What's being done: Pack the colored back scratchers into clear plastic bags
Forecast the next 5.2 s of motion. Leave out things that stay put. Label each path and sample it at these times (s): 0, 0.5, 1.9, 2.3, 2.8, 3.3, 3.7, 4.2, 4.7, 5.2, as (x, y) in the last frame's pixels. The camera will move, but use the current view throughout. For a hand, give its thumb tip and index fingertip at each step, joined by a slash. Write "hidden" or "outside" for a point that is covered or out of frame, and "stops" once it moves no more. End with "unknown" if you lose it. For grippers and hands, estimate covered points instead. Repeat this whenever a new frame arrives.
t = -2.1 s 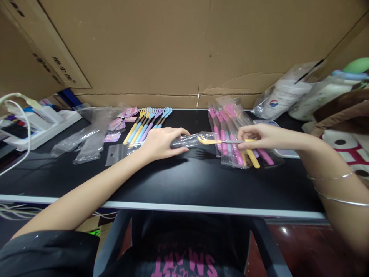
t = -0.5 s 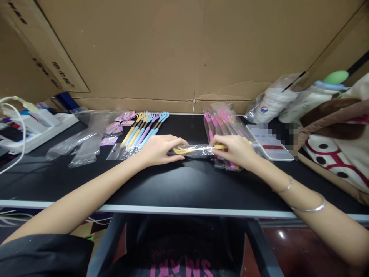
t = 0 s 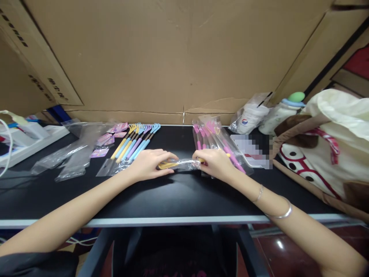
clear plastic bag: (155, 165) (153, 167) (152, 167) (154, 166) (154, 163) (157, 165) (157, 165) (157, 166) (158, 160) (161, 161)
left hand: (173, 170)/(175, 160) (175, 171)/(176, 162) (177, 173)/(179, 163) (176, 171)/(178, 161) (175, 169)/(177, 158) (176, 170)/(178, 161) (176, 169)/(178, 161) (176, 170)/(178, 161) (175, 171)/(176, 153) (170, 163)/(174, 157)

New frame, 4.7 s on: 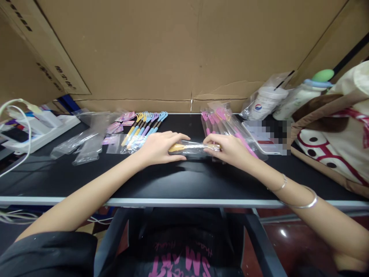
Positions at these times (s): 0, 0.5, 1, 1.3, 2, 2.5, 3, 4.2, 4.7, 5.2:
yellow back scratcher: (196, 146) (197, 147) (197, 152) (197, 151) (198, 152) (195, 152) (195, 154) (199, 146) (192, 146) (186, 149)
clear plastic bag: (168, 147) (172, 148) (173, 152) (174, 152) (174, 151) (173, 152) (175, 154) (187, 145) (190, 146) (190, 149)
left hand: (186, 157)/(186, 140) (180, 150)/(185, 144) (183, 157)/(189, 148) (185, 155)/(187, 149) (181, 154)/(184, 148) (180, 153)/(185, 148) (180, 156)/(190, 149) (174, 147)/(178, 141) (176, 151)/(182, 143) (178, 154)/(186, 145)
right hand: (206, 148)/(206, 147) (207, 150)/(207, 149) (209, 152)/(203, 150) (210, 152)/(204, 149) (210, 157)/(211, 156) (206, 155)/(209, 153) (204, 157)/(203, 150) (222, 152)/(218, 151) (214, 147)/(212, 144) (208, 148)/(205, 145)

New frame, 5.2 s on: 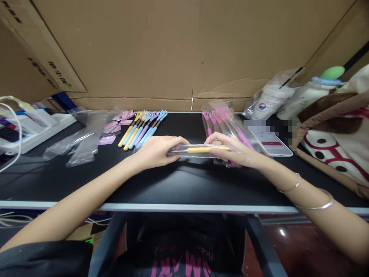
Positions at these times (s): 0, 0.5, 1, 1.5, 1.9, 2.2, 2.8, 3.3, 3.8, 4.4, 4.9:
yellow back scratcher: (187, 150) (200, 140) (198, 141) (199, 140) (206, 136) (202, 139) (192, 144) (188, 142) (188, 142) (190, 141) (191, 141)
clear plastic bag: (190, 151) (202, 140) (203, 142) (204, 141) (210, 137) (207, 143) (192, 148) (189, 146) (190, 147) (191, 144) (191, 142)
left hand: (178, 156)/(186, 147) (172, 152)/(176, 135) (171, 150)/(177, 141) (176, 144)/(177, 141) (181, 136)/(177, 136) (185, 130)/(184, 129) (186, 128)/(190, 124) (184, 153)/(190, 150) (191, 170)/(187, 165) (187, 161)/(183, 162) (190, 162)/(185, 161)
right hand: (210, 150)/(207, 147) (224, 138)/(220, 134) (218, 141)/(217, 137) (219, 136)/(219, 133) (228, 141)/(229, 133) (218, 156)/(215, 147) (203, 165)/(194, 160) (202, 166)/(191, 160) (202, 167)/(195, 162) (204, 166)/(196, 159) (200, 180)/(198, 165)

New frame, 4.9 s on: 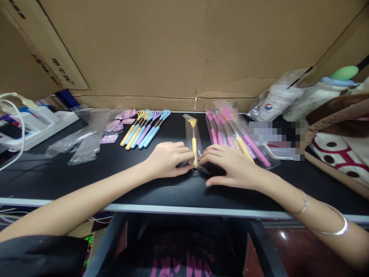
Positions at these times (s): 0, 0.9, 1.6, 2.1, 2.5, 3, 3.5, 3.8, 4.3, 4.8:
left hand: (193, 163)/(187, 163) (190, 160)/(193, 157) (189, 159)/(193, 158) (191, 160)/(190, 158) (188, 162)/(190, 160) (182, 176)/(193, 163) (179, 186)/(194, 158) (181, 179)/(194, 158) (184, 155)/(186, 154) (188, 152)/(183, 152)
right hand: (203, 182)/(201, 167) (198, 158)/(201, 159) (199, 157)/(196, 158) (202, 156)/(198, 159) (204, 160)/(198, 161) (209, 173)/(196, 160) (213, 181)/(196, 159) (210, 176)/(195, 159) (206, 166)/(196, 159) (205, 168)/(194, 160)

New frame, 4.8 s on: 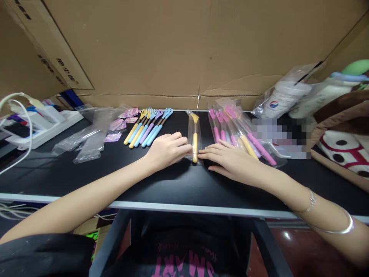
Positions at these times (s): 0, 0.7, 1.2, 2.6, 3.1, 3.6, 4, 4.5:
clear plastic bag: (195, 136) (199, 136) stops
left hand: (191, 151)/(186, 151) (199, 162)/(198, 156) (192, 161)/(200, 152) (198, 160)/(193, 155) (197, 157)/(195, 152) (195, 155)/(191, 155) (194, 153)/(191, 156) (196, 157)/(192, 156)
right hand: (208, 166)/(197, 159) (203, 173)/(192, 165) (208, 158)/(206, 158) (211, 153)/(209, 157) (210, 154)/(210, 158) (211, 155)/(210, 159) stops

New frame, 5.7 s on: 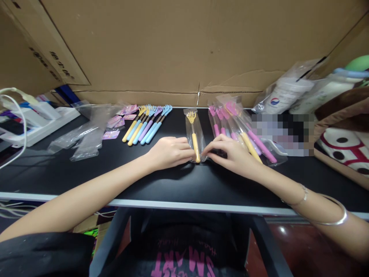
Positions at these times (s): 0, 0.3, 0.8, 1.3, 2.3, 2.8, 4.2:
yellow back scratcher: (194, 136) (194, 136) (194, 136) (210, 116) (221, 130) (220, 130) (217, 126)
clear plastic bag: (194, 135) (194, 134) (194, 134) (209, 114) (221, 126) (220, 127) (216, 124)
left hand: (195, 156)/(190, 156) (196, 157)/(191, 157) (196, 155)/(194, 156) (210, 142)/(206, 143) (222, 145)/(219, 146) (216, 142)/(223, 131) (123, 135)/(128, 127)
right hand: (208, 154)/(202, 156) (203, 154)/(200, 155) (205, 156)/(202, 156) (221, 140)/(219, 145) (236, 149)/(236, 151) (250, 133)/(243, 125) (233, 149)/(224, 148)

